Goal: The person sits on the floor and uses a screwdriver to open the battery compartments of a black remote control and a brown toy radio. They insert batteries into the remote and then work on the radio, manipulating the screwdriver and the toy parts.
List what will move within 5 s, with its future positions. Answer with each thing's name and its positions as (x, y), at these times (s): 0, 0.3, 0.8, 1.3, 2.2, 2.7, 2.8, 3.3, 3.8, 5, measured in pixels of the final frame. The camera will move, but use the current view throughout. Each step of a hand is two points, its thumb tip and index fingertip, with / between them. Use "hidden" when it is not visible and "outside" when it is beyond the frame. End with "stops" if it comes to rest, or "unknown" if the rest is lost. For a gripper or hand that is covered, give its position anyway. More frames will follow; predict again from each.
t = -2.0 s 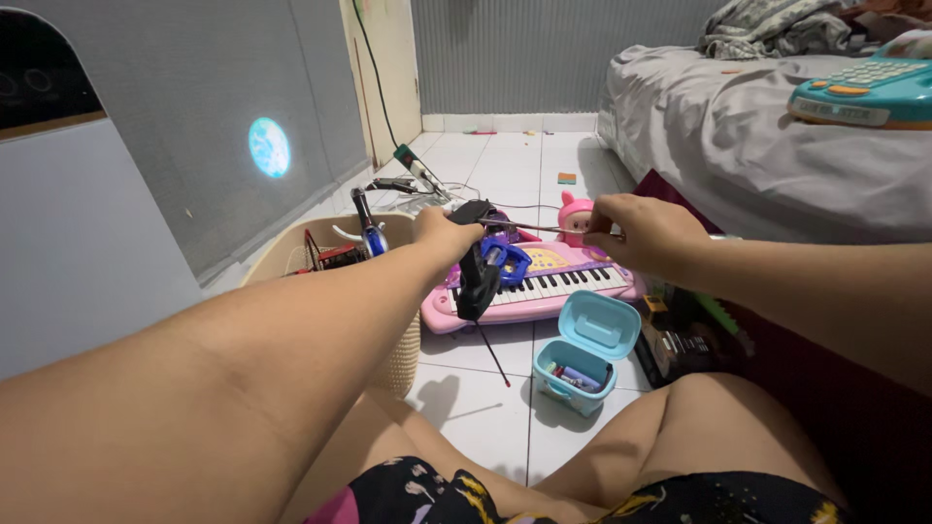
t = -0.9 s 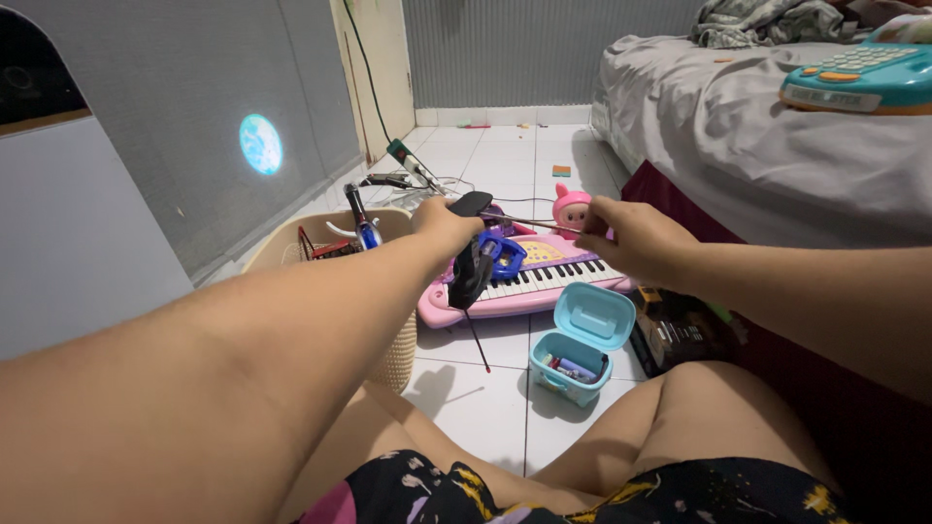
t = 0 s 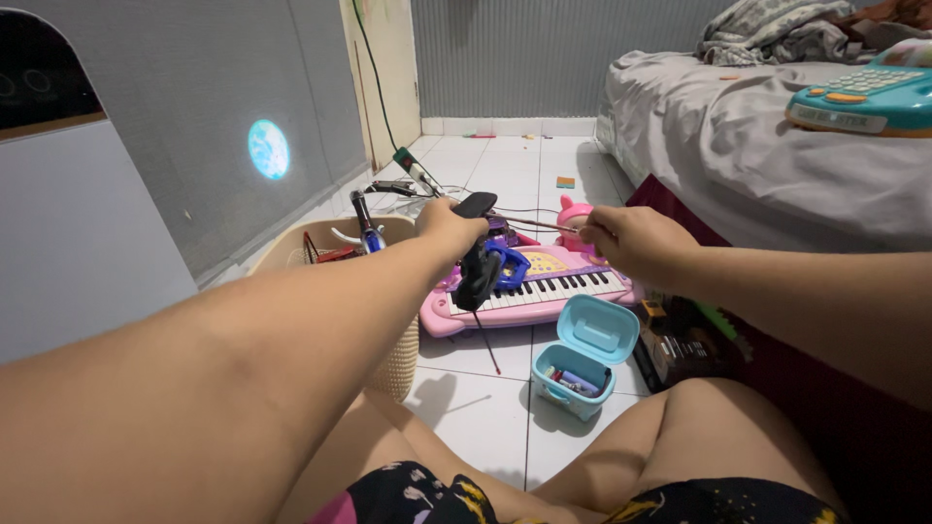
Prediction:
black remote control with antenna: (475, 255) (478, 254) (482, 250) (481, 271) (478, 285) (477, 283) (474, 282) (475, 278) (479, 252) (488, 263)
green-handled screwdriver: (568, 230) (576, 229) (574, 232) (568, 253) (563, 267) (556, 264) (558, 266) (548, 311) (529, 373) (505, 427)
left hand: (486, 227)/(468, 218) (487, 226)/(470, 218) (490, 223)/(474, 217) (486, 243)/(470, 236) (485, 261)/(463, 242) (481, 260)/(466, 245) (478, 257)/(461, 240) (481, 258)/(462, 238) (487, 247)/(465, 217) (501, 275)/(477, 245)
right hand: (584, 236)/(597, 240) (580, 246)/(591, 229) (588, 244)/(593, 237) (577, 268)/(577, 241) (569, 280)/(574, 274) (571, 266)/(571, 274) (568, 267)/(568, 275) (541, 287)/(542, 291) (521, 339)/(523, 347) (508, 257)/(503, 266)

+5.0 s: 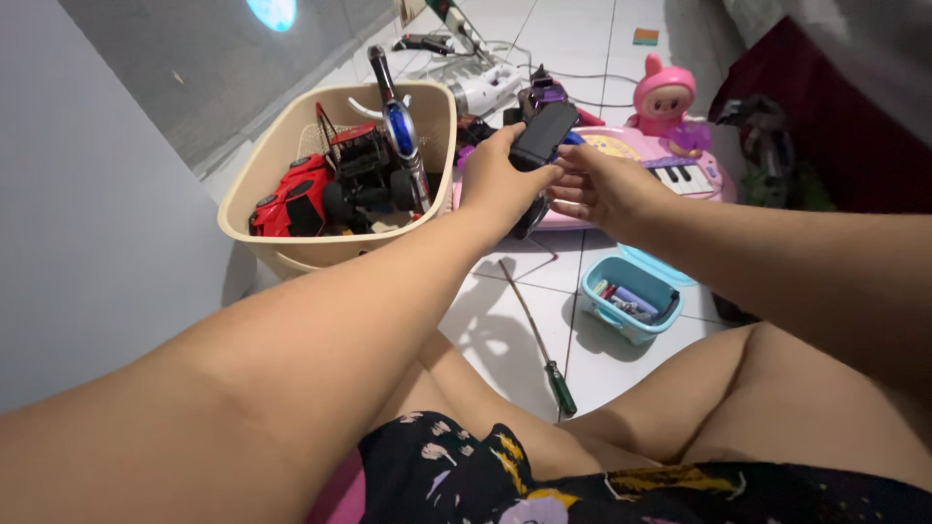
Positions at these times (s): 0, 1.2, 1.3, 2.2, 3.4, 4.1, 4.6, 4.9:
black remote control with antenna: (539, 157) (563, 159) (565, 158) (546, 157) (601, 189) (586, 230) (581, 234) (576, 232)
left hand: (555, 176)/(526, 131) (585, 175)/(535, 130) (591, 173)/(544, 149) (564, 135)/(550, 70) (633, 140)/(608, 147) (621, 167)/(611, 151) (609, 173)/(602, 162) (598, 173)/(591, 169)
right hand: (567, 151)/(559, 163) (580, 154)/(582, 153) (583, 154)/(582, 150) (568, 167)/(589, 62) (671, 138)/(654, 161) (642, 147)/(630, 159) (633, 155)/(621, 169) (622, 160)/(611, 175)

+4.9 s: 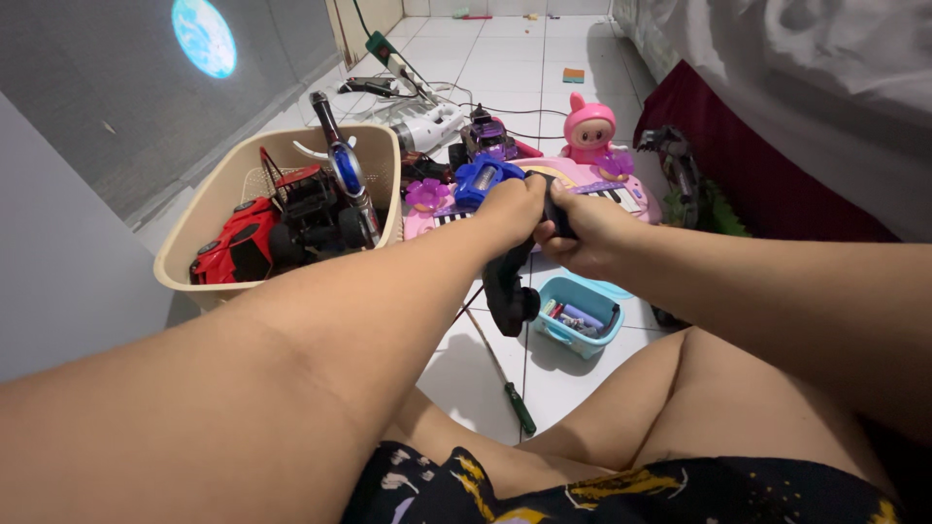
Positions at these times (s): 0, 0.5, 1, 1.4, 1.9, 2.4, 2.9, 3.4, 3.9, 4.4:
black remote control with antenna: (521, 255) (543, 208) (535, 189) (514, 198) (515, 196) (520, 213) (505, 210) (499, 213) (487, 205) (485, 204)
left hand: (537, 199)/(531, 195) (523, 125)/(550, 160) (498, 117)/(508, 139) (460, 141)/(478, 159) (455, 142)/(470, 158) (480, 143)/(502, 196) (492, 154)/(501, 191) (500, 152)/(516, 188) (490, 166)/(465, 183) (488, 166)/(461, 183)
right hand: (555, 185)/(546, 200) (588, 149)/(575, 174) (563, 156)/(563, 170) (530, 219)/(529, 209) (551, 187)/(531, 191) (533, 243)/(524, 203) (503, 184)/(507, 186) (495, 186)/(491, 209) (496, 192)/(479, 207) (491, 196)/(485, 220)

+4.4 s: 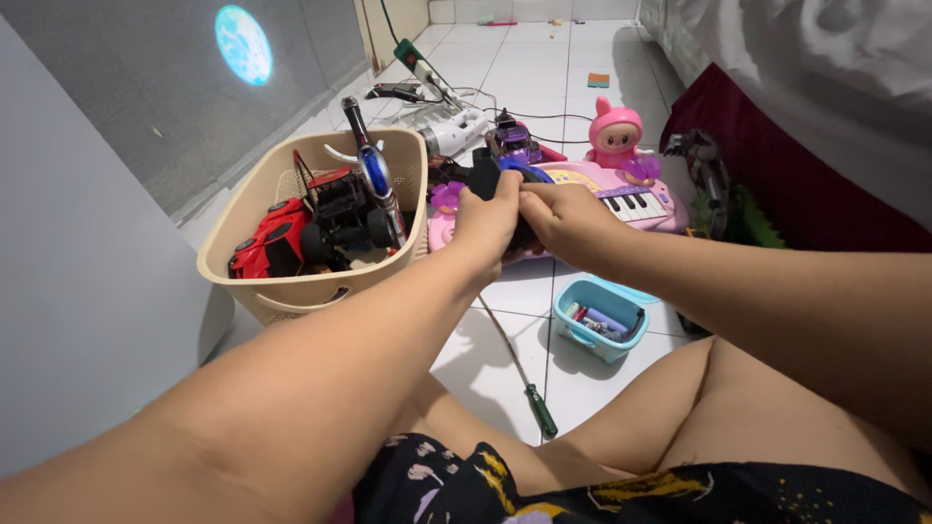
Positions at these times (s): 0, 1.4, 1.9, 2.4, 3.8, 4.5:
black remote control with antenna: (513, 207) (524, 190) (531, 199) (536, 209) (539, 174) (522, 179)
left hand: (517, 169)/(489, 186) (476, 134)/(502, 174) (474, 133)/(503, 173) (490, 145)/(515, 177) (479, 154)/(488, 170) (476, 121)/(515, 154)
right hand: (520, 198)/(513, 222) (522, 219)/(510, 165) (530, 183)/(518, 176) (518, 188)/(514, 187) (576, 229)/(595, 134) (572, 176)/(559, 186)

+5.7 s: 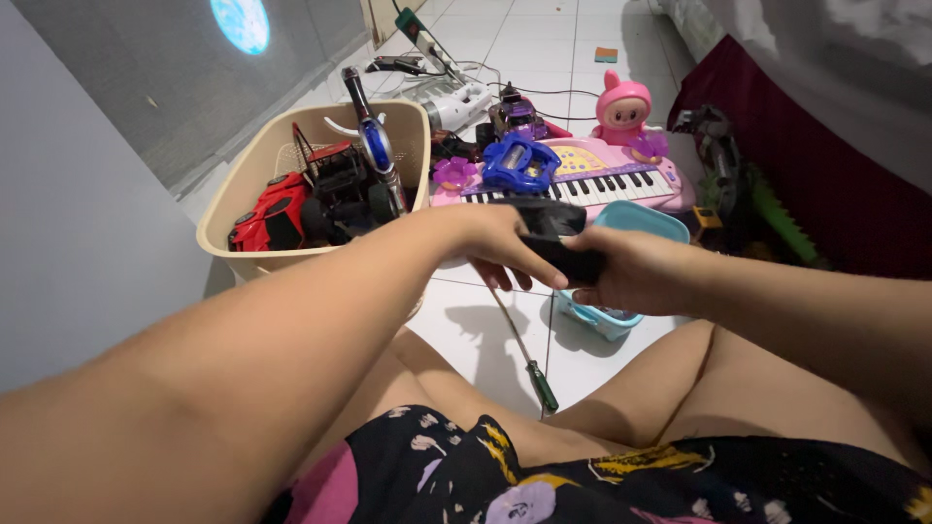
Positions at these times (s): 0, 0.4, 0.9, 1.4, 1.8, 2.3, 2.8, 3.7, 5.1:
black remote control with antenna: (553, 240) (551, 207) (556, 200) (557, 187) (545, 175) (545, 182) (554, 182) (540, 179) (532, 225)
black battery cover: hidden hidden hidden hidden hidden (618, 169) (616, 191) (612, 197) (559, 236)
left hand: (552, 286)/(532, 279) (579, 280)/(547, 276) (587, 272)/(551, 264) (605, 251)/(564, 250) (576, 256)/(538, 244) (565, 264)/(534, 237) (574, 209)/(573, 228) (553, 171)/(561, 203) (549, 238)/(546, 253)
right hand: (575, 241)/(553, 252) (572, 233)/(556, 230) (586, 212)/(600, 221) (599, 168)/(594, 195) (584, 204)/(560, 181) (657, 169)/(646, 174) (644, 191)/(629, 198) (646, 205)/(642, 213) (600, 265)/(594, 265)

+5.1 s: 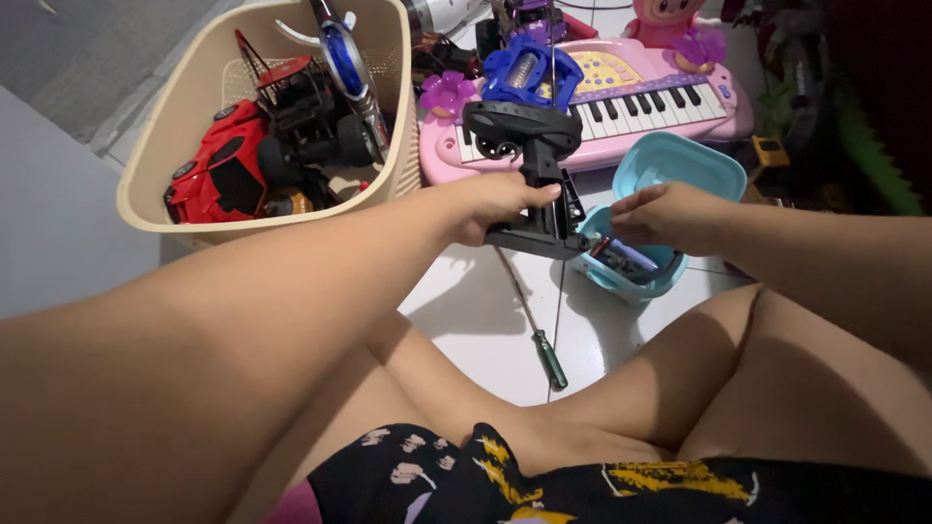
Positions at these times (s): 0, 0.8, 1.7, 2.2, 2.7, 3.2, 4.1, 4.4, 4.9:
black remote control with antenna: (540, 175) (552, 158) (539, 167) (562, 164) (574, 150) (529, 150) (541, 213) stops
white AA battery: hidden hidden (611, 188) (596, 168) (607, 182) (544, 169) (555, 248) stops
left hand: (561, 191)/(558, 208) (570, 178)/(562, 181) (560, 175)/(560, 195) (576, 140)/(588, 167) (570, 107)/(589, 138) (522, 124)/(537, 154) (559, 226)/(557, 228) (555, 228)/(553, 229) (551, 226)/(551, 229)
right hand: (621, 217)/(613, 215) (611, 248)/(593, 245) (613, 183)/(608, 182) (599, 177)/(606, 155) (599, 251)/(599, 132) (670, 129)/(662, 122) (606, 283)/(600, 263) (600, 262)/(598, 264) (610, 229)/(614, 224)

